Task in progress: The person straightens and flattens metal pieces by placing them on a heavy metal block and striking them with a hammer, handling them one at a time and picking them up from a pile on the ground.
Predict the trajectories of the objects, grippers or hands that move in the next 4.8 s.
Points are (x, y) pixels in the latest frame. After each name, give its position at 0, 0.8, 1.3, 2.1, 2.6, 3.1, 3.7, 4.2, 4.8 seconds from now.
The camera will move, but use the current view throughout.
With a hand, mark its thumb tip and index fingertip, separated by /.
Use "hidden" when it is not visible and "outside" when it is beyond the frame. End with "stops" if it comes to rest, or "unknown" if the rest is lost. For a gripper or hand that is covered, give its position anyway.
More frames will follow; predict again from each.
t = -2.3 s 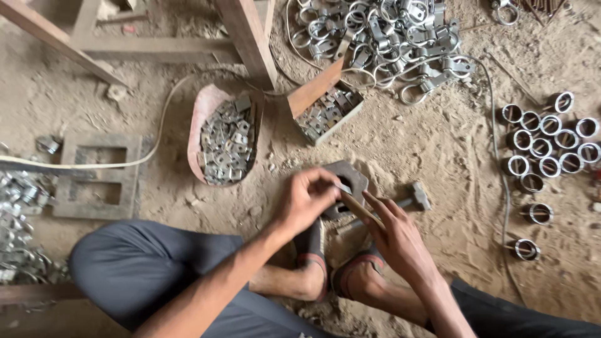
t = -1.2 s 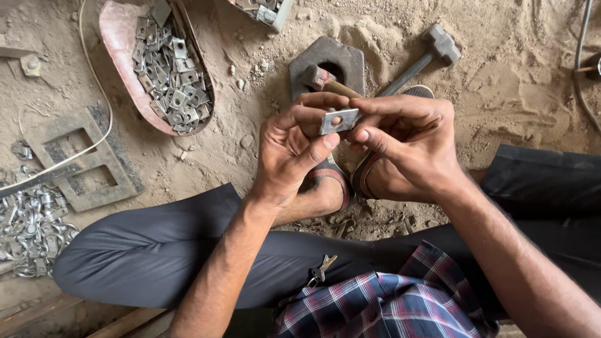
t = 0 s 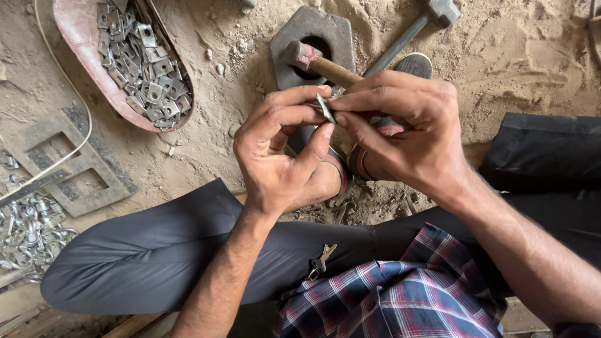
small metal plate with a hole: (326, 109) (329, 116) (329, 117) (327, 125) (331, 132) (307, 126) (312, 129) (325, 132) (331, 131)
left hand: (330, 128)/(320, 120) (336, 135)/(323, 124) (333, 135)/(322, 122) (330, 147)/(318, 135) (332, 154)/(319, 141) (323, 151)/(312, 136) (321, 151)/(307, 140) (326, 153)/(318, 142) (333, 152)/(318, 136)
right hand: (344, 117)/(340, 104) (348, 124)/(344, 110) (346, 127)/(342, 109) (347, 130)/(344, 116) (340, 146)/(342, 128) (339, 142)/(331, 127) (332, 140)/(324, 123) (343, 143)/(336, 124) (341, 141)/(337, 127)

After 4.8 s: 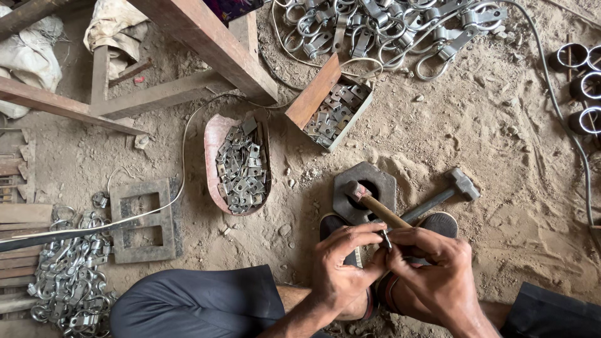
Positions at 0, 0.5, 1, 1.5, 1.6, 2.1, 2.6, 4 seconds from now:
small metal plate with a hole: (386, 239) (384, 237) (381, 239) (388, 248) (390, 249) (382, 230) (373, 226) (369, 225)
left hand: (384, 255)/(377, 240) (387, 256)/(375, 232) (379, 253)/(376, 225) (389, 260)/(385, 235) (391, 261)/(387, 236) (375, 242)/(378, 231) (368, 237)/(367, 227) (369, 241)/(368, 229)
right hand: (392, 249)/(391, 238) (391, 246)/(390, 234) (389, 251)/(386, 239) (393, 254)/(393, 242) (395, 252)/(394, 239) (391, 245)/(395, 223) (395, 231)/(393, 214) (385, 245)/(382, 231)

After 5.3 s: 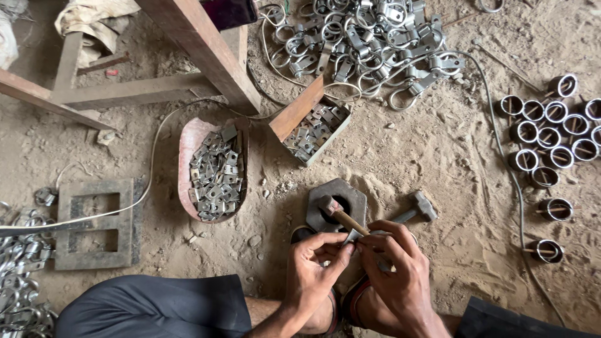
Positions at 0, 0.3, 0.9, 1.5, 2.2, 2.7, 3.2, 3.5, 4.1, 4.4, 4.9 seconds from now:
small metal plate with a hole: (352, 237) (351, 238) (355, 239) (356, 242) (340, 233) (334, 209) (329, 203) (326, 203) (330, 205) (328, 206) (327, 210)
left hand: (350, 250)/(349, 238) (350, 250)/(349, 238) (353, 254)/(350, 240) (355, 255)/(352, 239) (343, 242)/(341, 229) (339, 228)/(339, 204) (339, 228)/(336, 200) (336, 223)/(333, 206) (332, 224)/(331, 207) stops
right hand: (363, 249)/(366, 239) (362, 251)/(363, 243) (363, 252)/(367, 243) (360, 253)/(368, 238) (388, 229)/(388, 226) (384, 215)/(382, 216) (370, 216)/(364, 218) (366, 219)/(362, 221) (380, 216)/(372, 219) (398, 204)/(393, 203) (371, 224)/(366, 205)

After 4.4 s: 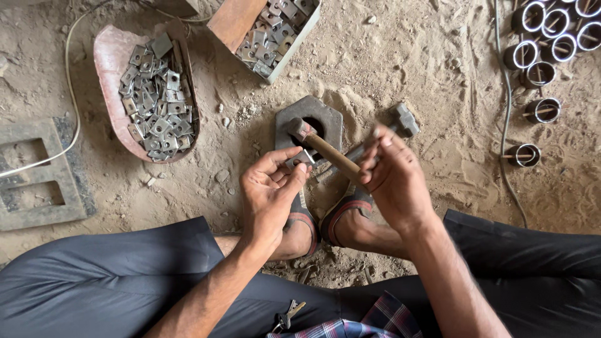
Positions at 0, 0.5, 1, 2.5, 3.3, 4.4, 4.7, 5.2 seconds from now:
wooden-handled hammer: (327, 150) (327, 150) (320, 159) (320, 173) (321, 166) (306, 112) (305, 132) (334, 151)
small metal plate with a hole: (299, 161) (297, 165) (290, 169) (161, 112) (184, 90) (270, 114) hidden hidden
left hand: (304, 169)/(300, 151) (301, 170)/(298, 150) (290, 165)/(295, 149) (188, 103)/(173, 99) (207, 87)/(195, 79) (232, 107)/(239, 102) (241, 108)/(244, 100) (294, 128)/(289, 104)
right hand: (381, 139)/(375, 137) (348, 163)/(342, 140) (337, 181)/(324, 152) (348, 191)/(318, 157) (342, 189)/(332, 154) (318, 144)/(317, 112) (317, 157)/(309, 122) (337, 174)/(335, 136)

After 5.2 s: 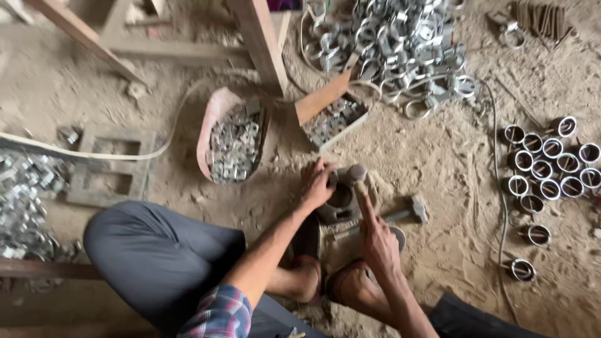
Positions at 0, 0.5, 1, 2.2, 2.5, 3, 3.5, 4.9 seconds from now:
wooden-handled hammer: (364, 199) (365, 206) (368, 200) (342, 177) (344, 179) (358, 190) (364, 190) (364, 181)
small metal plate with a hole: hidden hidden hidden hidden hidden (327, 173) (326, 167) (337, 166)
left hand: (333, 185)/(334, 166) (337, 178)/(330, 167) (340, 184)/(327, 160) (287, 145)/(290, 143) (303, 158)/(305, 147) (335, 177)/(331, 167) (332, 166)/(330, 156) (313, 156)/(315, 142)
right hand: (362, 222)/(367, 192) (365, 229)/(373, 200) (364, 223)/(373, 194) (345, 198)/(347, 170) (345, 202)/(348, 173) (357, 213)/(364, 182) (360, 215)/(367, 184) (361, 205)/(363, 177)

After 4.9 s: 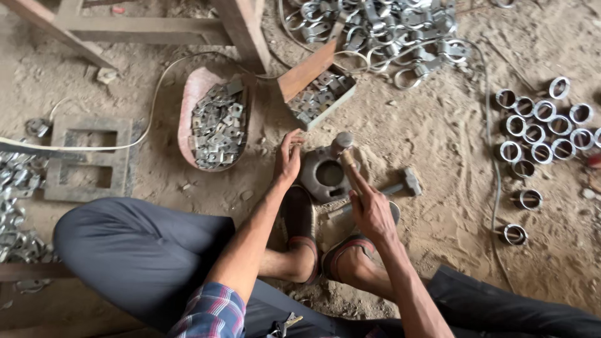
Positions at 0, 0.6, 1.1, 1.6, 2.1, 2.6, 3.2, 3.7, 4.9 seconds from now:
wooden-handled hammer: (352, 167) (338, 165) (353, 177) (355, 176) (354, 171) (332, 162) (347, 173) (353, 177) (356, 180)
small metal plate with a hole: hidden (293, 144) (324, 158) (326, 158) (322, 159) hidden hidden hidden hidden
small metal plate with a hole: hidden hidden hidden hidden (285, 147) (282, 142) (318, 161) (320, 161) (324, 161)
left hand: (298, 144)/(299, 129) (289, 151)/(297, 137) (324, 169)/(323, 149) (328, 168)/(320, 143) (291, 144)/(291, 134) (280, 146)/(281, 132) (315, 164)/(314, 138) (321, 168)/(323, 151) (326, 173)/(319, 145)
right hand: (350, 192)/(352, 163) (340, 191)/(342, 160) (352, 200)/(357, 169) (353, 201)/(361, 170) (352, 195)/(361, 166) (336, 189)/(337, 161) (347, 202)/(352, 170) (352, 206)/(357, 171) (355, 208)/(359, 171)

